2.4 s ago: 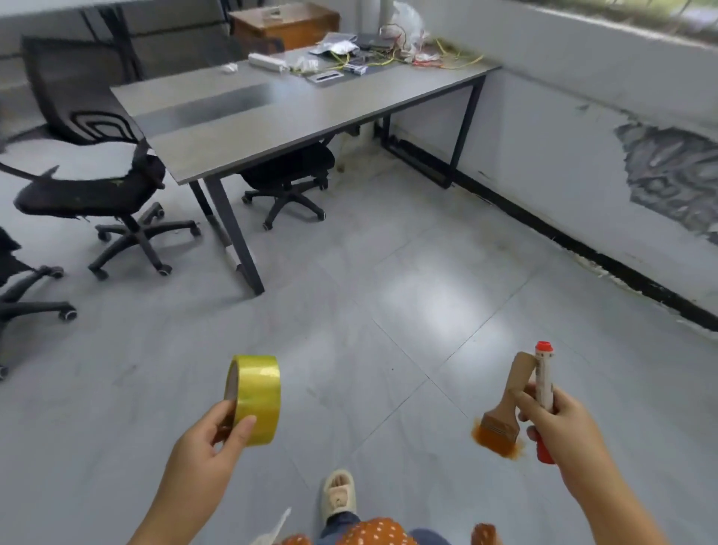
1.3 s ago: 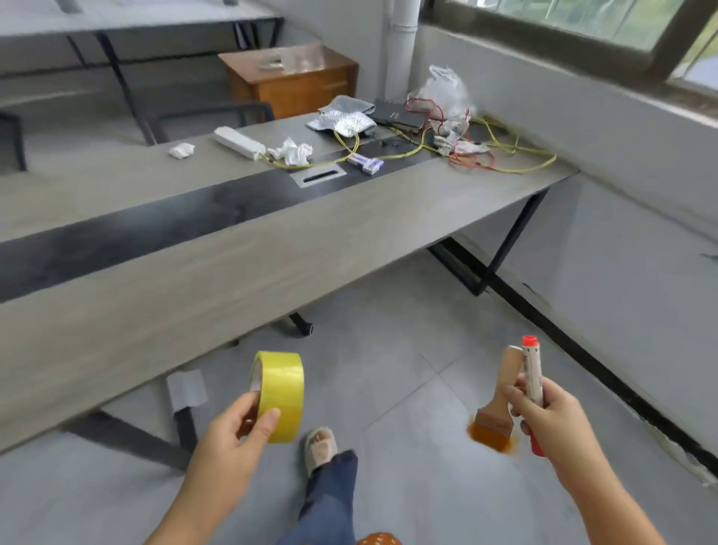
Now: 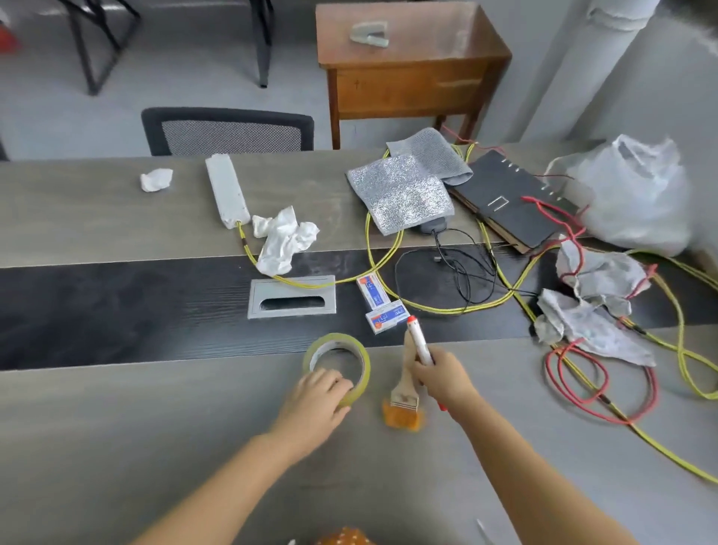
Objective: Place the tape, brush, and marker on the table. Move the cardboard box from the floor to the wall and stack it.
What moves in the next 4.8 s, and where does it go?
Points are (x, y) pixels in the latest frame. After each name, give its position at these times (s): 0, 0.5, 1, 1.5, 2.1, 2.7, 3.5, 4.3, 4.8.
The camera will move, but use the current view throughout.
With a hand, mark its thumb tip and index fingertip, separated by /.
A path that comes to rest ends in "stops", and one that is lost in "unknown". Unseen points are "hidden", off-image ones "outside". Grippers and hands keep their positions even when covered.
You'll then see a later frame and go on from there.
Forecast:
white marker with red cap: (426, 360) (435, 369) (444, 385) (444, 385) hidden hidden hidden hidden hidden
left hand: (344, 433)/(344, 406) (292, 419)/(280, 392) (269, 385)/(268, 361) outside unknown
right hand: (411, 359)/(410, 363) (447, 384)/(438, 364) (429, 353)/(424, 336) outside/(285, 543) outside outside unknown

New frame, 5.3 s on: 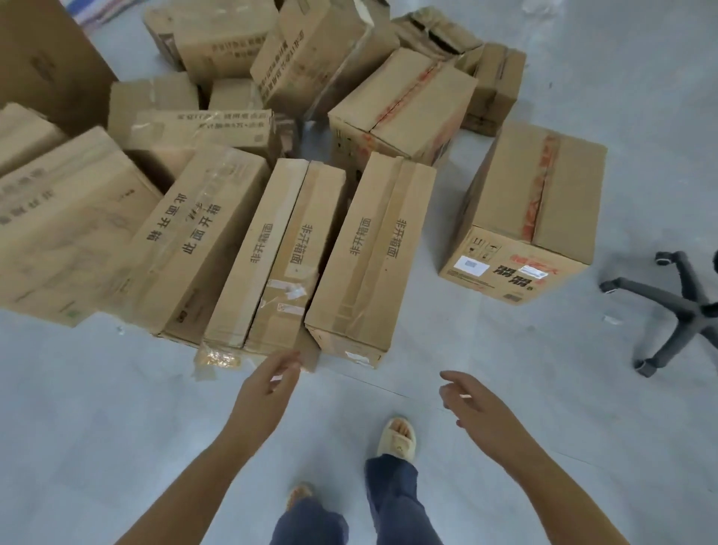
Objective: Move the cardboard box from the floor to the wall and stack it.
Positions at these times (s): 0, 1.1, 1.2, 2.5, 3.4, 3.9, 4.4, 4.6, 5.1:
narrow sealed cardboard box: (372, 258) (395, 278) (394, 281) (302, 183) hidden hidden hidden hidden hidden
left hand: (294, 367)/(305, 354) (362, 327)/(356, 325) (363, 322)/(359, 322) (226, 406)/(250, 371) unknown
right hand: (442, 385)/(437, 374) (422, 331)/(424, 327) (423, 327)/(425, 326) (530, 305)/(485, 222) unknown

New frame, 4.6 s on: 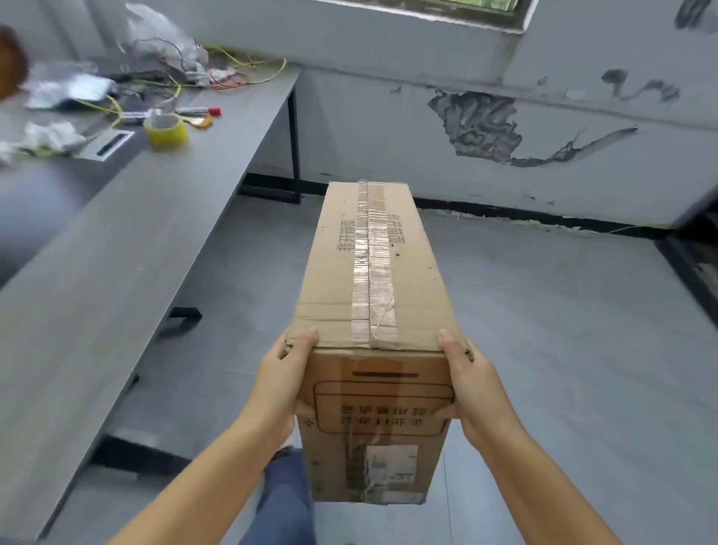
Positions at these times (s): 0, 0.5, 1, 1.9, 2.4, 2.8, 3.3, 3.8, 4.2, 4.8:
narrow sealed cardboard box: (372, 335) (336, 225) (349, 184) (342, 209) (344, 193) (334, 196) (334, 196) (334, 196) hidden hidden
left hand: (311, 329)/(318, 324) (276, 152)/(282, 147) (316, 110)/(318, 111) (312, 212)/(311, 221) (318, 199)/(318, 205) (321, 159)/(318, 162) (334, 102)/(342, 102) (408, 135)/(425, 138) (504, 279)/(531, 295) outside
right hand: (445, 327)/(431, 325) (365, 160)/(362, 160) (375, 117)/(371, 116) (353, 213)/(357, 212) (358, 202)/(363, 196) (372, 168)/(375, 164) (400, 139)/(411, 140) (412, 237)/(437, 245) (435, 485)/(472, 508) outside

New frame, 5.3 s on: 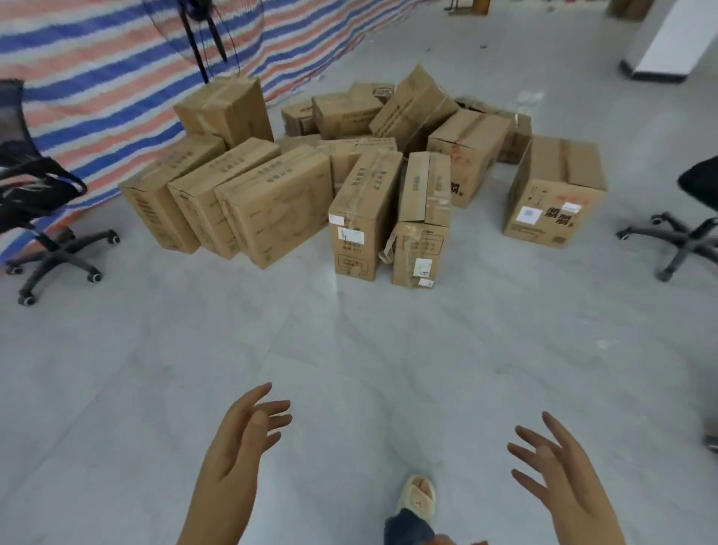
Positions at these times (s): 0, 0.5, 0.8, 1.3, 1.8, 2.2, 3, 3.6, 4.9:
narrow cardboard box with torn tape: (422, 218) (422, 218) (422, 218) (422, 218) (426, 214) (427, 204) (446, 113) (394, 148) hidden
left hand: (258, 417)/(276, 386) (332, 228)/(342, 219) (350, 145)/(356, 148) (400, 176)/(402, 180) (410, 201)/(403, 210) (415, 194)/(411, 200) (436, 110)/(431, 113) (433, 159)/(417, 162) unknown
right hand: (539, 447)/(533, 412) (505, 244)/(504, 227) (478, 192)/(480, 181) (468, 183)/(468, 182) (447, 209)/(449, 211) (450, 197)/(453, 194) (492, 97)/(494, 85) (480, 116)/(462, 108) unknown

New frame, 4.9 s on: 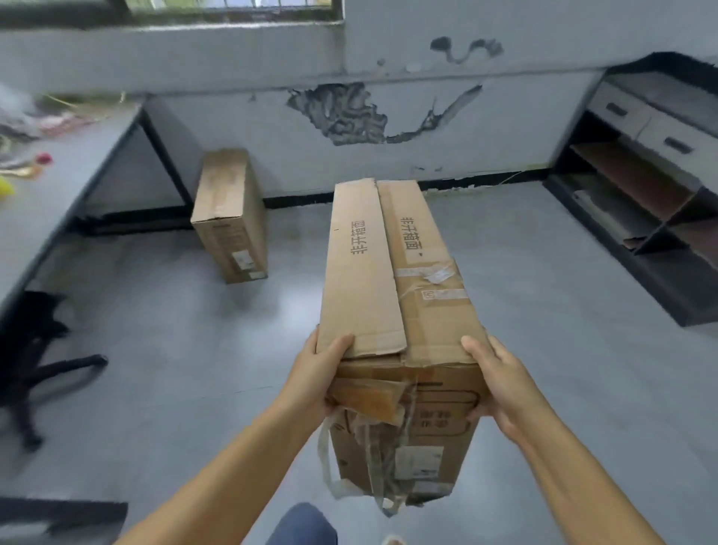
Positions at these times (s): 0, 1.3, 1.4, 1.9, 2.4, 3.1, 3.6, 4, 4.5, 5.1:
narrow cardboard box with torn tape: (395, 331) (287, 180) (285, 179) (283, 212) (282, 223) (272, 224) (272, 224) (272, 224) (272, 224) hidden
left hand: (348, 327)/(343, 318) (248, 118)/(248, 118) (246, 121)/(247, 122) (252, 190)/(247, 194) (243, 208)/(247, 211) (231, 206)/(228, 215) (201, 116)/(207, 116) (192, 110)/(204, 107) (264, 174)/(279, 166) (398, 349)/(421, 359)
right hand: (464, 335)/(455, 327) (297, 115)/(292, 109) (293, 118)/(288, 111) (292, 191)/(291, 185) (281, 201)/(282, 199) (280, 191)/(288, 193) (272, 107)/(275, 107) (282, 151)/(294, 147) (282, 249)/(312, 248) outside

